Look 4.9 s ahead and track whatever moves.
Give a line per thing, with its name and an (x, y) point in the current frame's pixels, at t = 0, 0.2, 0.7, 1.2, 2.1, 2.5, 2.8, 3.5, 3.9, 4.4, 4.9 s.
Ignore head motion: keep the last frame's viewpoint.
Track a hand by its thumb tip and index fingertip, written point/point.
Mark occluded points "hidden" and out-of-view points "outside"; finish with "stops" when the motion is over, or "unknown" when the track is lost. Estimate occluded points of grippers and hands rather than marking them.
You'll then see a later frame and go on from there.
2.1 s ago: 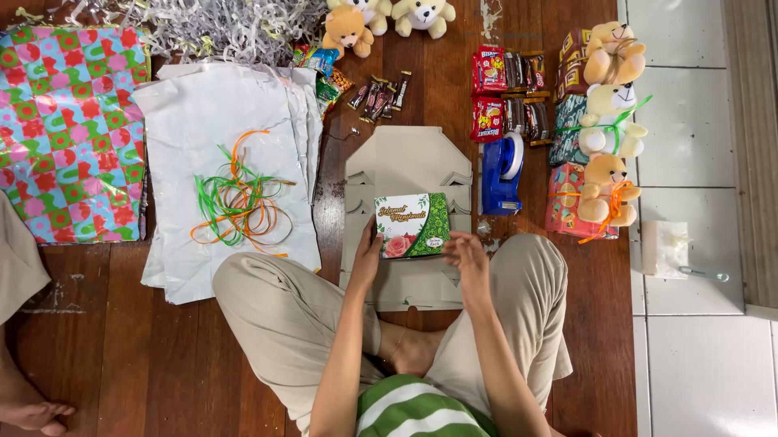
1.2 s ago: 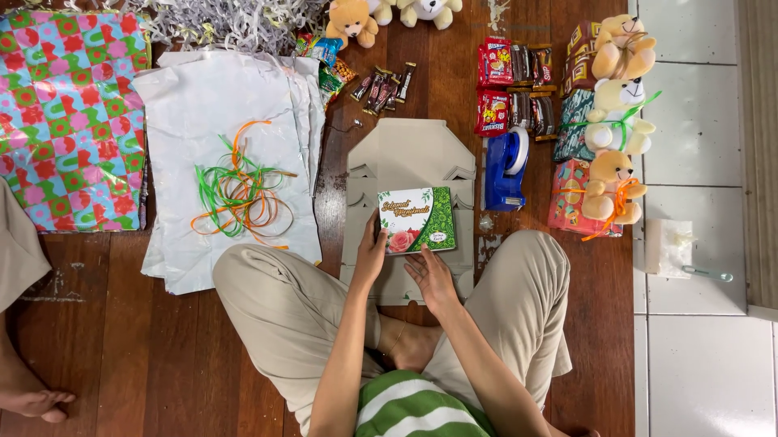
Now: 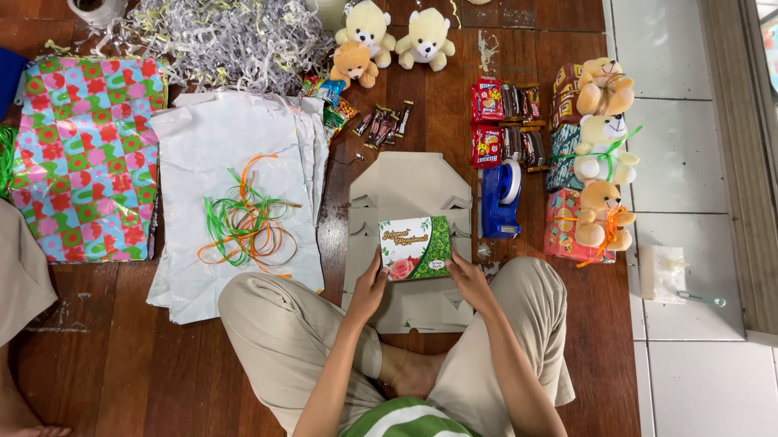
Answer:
green and white gift box with rose print: (416, 248) (418, 239) (421, 167) (419, 162) (427, 159) stops
purple and teal tree-print wrapping paper with white back: (237, 200) (237, 200) (237, 200) (237, 200) (237, 200) (237, 200) (225, 200) (227, 197) (245, 192) (299, 186) (402, 228)
bunch of green and orange ribbons: (246, 225) (246, 225) (246, 225) (246, 225) (246, 225) (232, 226) (232, 224) (231, 225) (236, 230) (229, 243) (230, 235)
left hand: (385, 269)/(379, 243) (386, 257)/(380, 231) (390, 182)/(387, 162) (391, 180)/(386, 160) (299, 218)/(292, 199) (293, 218)/(285, 203) (291, 218)/(282, 204) (270, 218)/(263, 203) (269, 226)/(258, 211) (264, 233)/(237, 228) (303, 217)/(297, 196)
right hand: (446, 261)/(452, 247) (445, 255)/(453, 241) (451, 180)/(457, 168) (446, 175)/(454, 167) (320, 210)/(327, 193) (308, 206)/(316, 197) (304, 206)/(315, 196) (301, 196)/(306, 199) (317, 188)/(323, 194) (380, 163)/(385, 171) (478, 228)/(477, 234)

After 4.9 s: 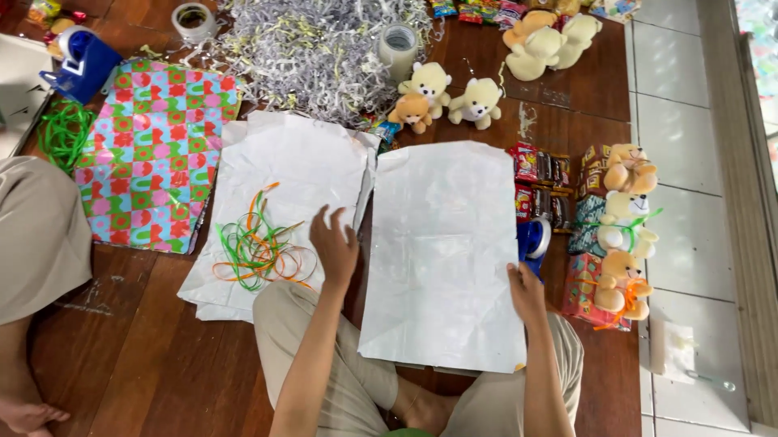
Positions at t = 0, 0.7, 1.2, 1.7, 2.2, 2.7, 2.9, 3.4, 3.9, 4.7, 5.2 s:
green and white gift box with rose print: (470, 194) (470, 194) (470, 194) (470, 194) (470, 194) (470, 187) (469, 190) (517, 198) (485, 236) (454, 254) (454, 258)
purple and teal tree-print wrapping paper with white back: (442, 252) (448, 249) (445, 249) (455, 272) (447, 280) (444, 281) (447, 278) (448, 277) (448, 274) (452, 232) (452, 232)
left hand: (347, 229)/(345, 209) (445, 290)/(446, 262) (447, 284)/(446, 259) (377, 270)/(386, 269) (393, 283)/(386, 296) (397, 287)/(393, 299) (397, 285)/(394, 298) (391, 230)/(399, 233) (423, 211)/(418, 196) (426, 264)/(419, 246) (427, 266)/(419, 246)
right hand: (510, 267)/(507, 273) (489, 190)/(490, 170) (482, 170)/(478, 166) (483, 281)/(478, 274) (478, 251)/(481, 242) (472, 195)/(496, 198) (476, 201)/(501, 195) (554, 220)/(531, 218) (520, 256)/(508, 250) (480, 267)/(485, 262) (478, 273)/(486, 266)

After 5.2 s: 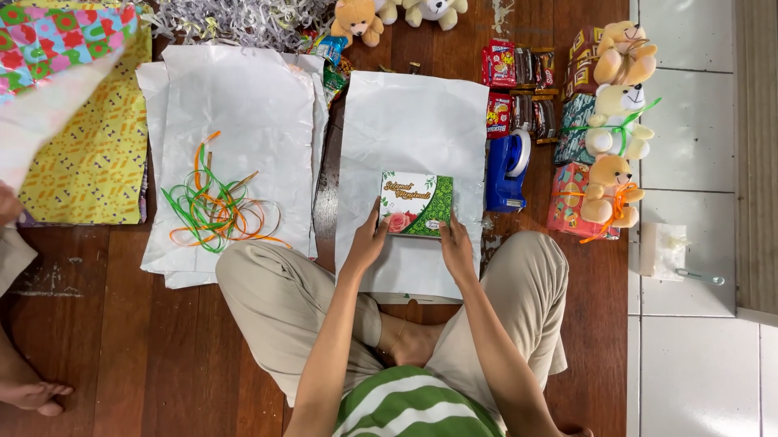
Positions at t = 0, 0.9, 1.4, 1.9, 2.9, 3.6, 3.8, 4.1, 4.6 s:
purple and teal tree-print wrapping paper with white back: (412, 176) (410, 182) (408, 175) (408, 175) (409, 173) (411, 159) stops
left hand: (387, 218)/(378, 196) (344, 228)/(353, 219) (416, 228)/(425, 218) (419, 225)/(426, 218) (421, 226)/(425, 219) (408, 194)/(415, 194) (400, 189)/(408, 182) (366, 184)/(370, 181) (354, 204)/(351, 192)
right hand: (441, 220)/(452, 209) (480, 226)/(471, 215) (421, 297)/(409, 266) (419, 291)/(410, 260) (418, 270)/(417, 271) (425, 207)/(423, 204) (421, 205)/(423, 192) (421, 203)/(425, 174) (421, 203)/(425, 174)

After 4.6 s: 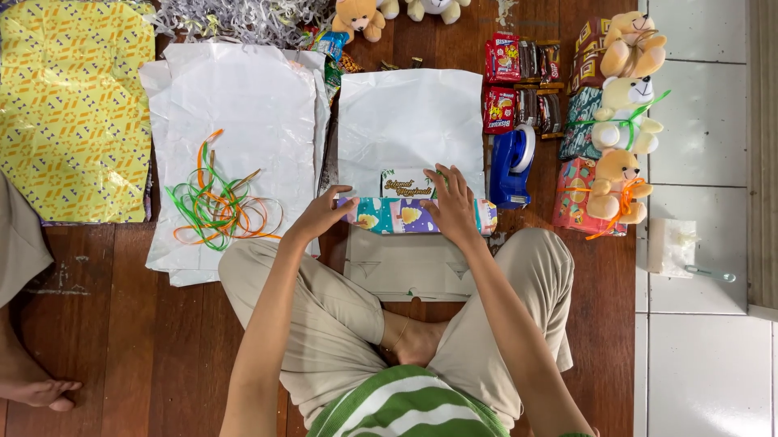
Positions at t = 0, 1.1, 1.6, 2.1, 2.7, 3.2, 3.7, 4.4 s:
purple and teal tree-print wrapping paper with white back: (412, 157) (413, 156) (412, 155) (407, 163) (407, 192) (401, 195) (398, 256) (404, 231)
left hand: (354, 203)/(351, 190) (346, 213)/(343, 203) (401, 236)/(409, 221) (420, 261)/(433, 229) (428, 292)/(436, 257) (418, 292)/(429, 257) (408, 297)/(422, 268) (399, 287)/(395, 283)
right hand: (422, 202)/(426, 172) (423, 200)/(427, 171) (421, 200)/(427, 170) (420, 143)/(418, 137) (409, 131)/(414, 103) (417, 113)/(418, 114) (426, 232)/(430, 229) (411, 277)/(414, 275)

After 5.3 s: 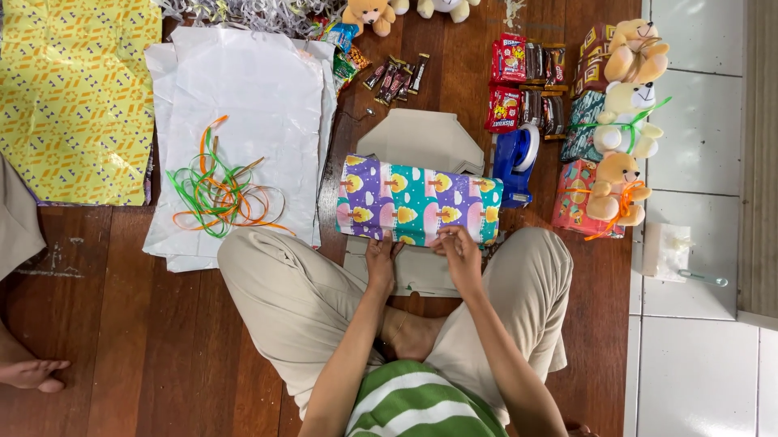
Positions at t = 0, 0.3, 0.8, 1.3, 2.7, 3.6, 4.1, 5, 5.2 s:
purple and teal tree-print wrapping paper with white back: (418, 204) (417, 201) (417, 196) (419, 193) (417, 186) stops
left hand: (388, 231)/(387, 228) (387, 229)/(385, 225) (389, 225)/(386, 225) (390, 220)/(354, 220) (402, 211)/(407, 193) (403, 200)/(407, 190) stops
right hand: (444, 236)/(437, 233) (440, 239)/(438, 235) (444, 229)/(442, 229) (444, 228)/(444, 230) (511, 202)/(509, 199) (525, 197)/(522, 207) (518, 207)/(516, 213) (425, 228)/(431, 222) (423, 218)/(430, 217)

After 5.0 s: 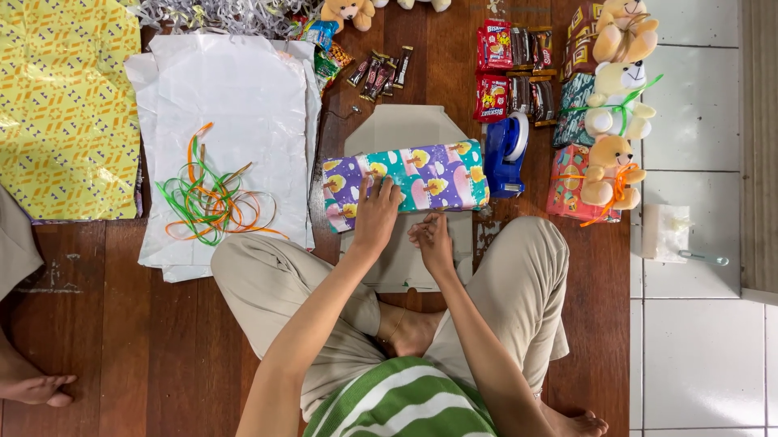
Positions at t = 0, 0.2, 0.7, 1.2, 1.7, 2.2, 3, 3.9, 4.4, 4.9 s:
purple and teal tree-print wrapping paper with white back: (406, 182) (406, 184) (406, 182) (406, 182) (405, 181) (404, 183) (405, 210) (406, 198) (409, 214) (411, 211)
left hand: (395, 198)/(395, 188) (395, 200)/(395, 189) (393, 204)/(396, 188) (395, 203)/(396, 188) (394, 209)/(395, 187) (397, 219)/(397, 205) (361, 216)/(368, 205) (374, 209)/(366, 199) (390, 231)/(372, 210) (396, 205)/(378, 191)
right hand: (418, 227)/(424, 220) (415, 218)/(422, 216) (414, 214)/(420, 213) (407, 216)/(422, 215) (413, 214)/(421, 218) (428, 192)/(432, 194) (457, 193)/(441, 208) (435, 206)/(439, 188) (424, 224)/(431, 196) (417, 216)/(415, 195)

